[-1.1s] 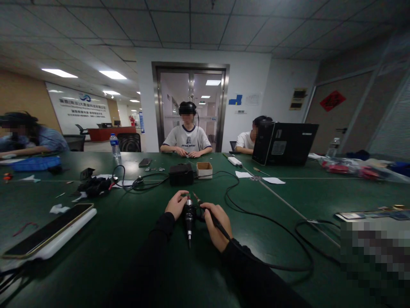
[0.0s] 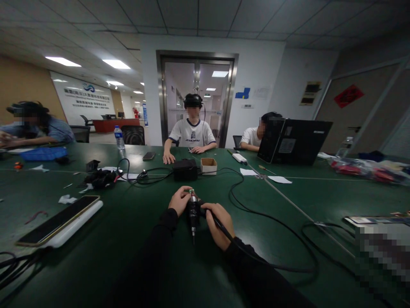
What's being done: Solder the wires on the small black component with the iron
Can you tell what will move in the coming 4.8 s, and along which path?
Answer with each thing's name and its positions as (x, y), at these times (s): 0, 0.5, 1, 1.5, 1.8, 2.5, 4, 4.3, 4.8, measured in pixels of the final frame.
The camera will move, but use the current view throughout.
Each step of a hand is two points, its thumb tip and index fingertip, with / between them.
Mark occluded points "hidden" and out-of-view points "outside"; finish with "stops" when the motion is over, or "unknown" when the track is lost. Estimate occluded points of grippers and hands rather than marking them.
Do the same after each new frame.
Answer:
black corded soldering iron: (209, 212) (209, 211) (209, 212) (208, 212) (210, 211) (211, 214) (216, 210) stops
left hand: (190, 196)/(192, 190) (191, 195)/(192, 189) (192, 195)/(192, 190) (191, 195)/(192, 189) (191, 195)/(192, 189) (191, 195)/(192, 190) (191, 194)/(192, 193) (190, 197)/(190, 196) (199, 220)/(195, 198)

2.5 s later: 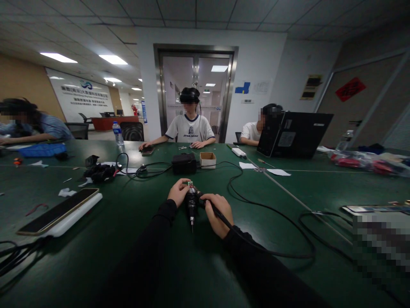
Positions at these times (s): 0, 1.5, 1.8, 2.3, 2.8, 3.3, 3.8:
black cylindrical component with metal tip: (192, 206) (192, 207) (192, 207) (193, 207) (124, 221) (82, 242) (82, 242)
left hand: (190, 187)/(191, 182) (190, 187)/(191, 185) (189, 189)/(189, 189) (198, 211)/(194, 190) (129, 224)/(134, 200) (77, 200)/(77, 196) (80, 201)/(69, 195)

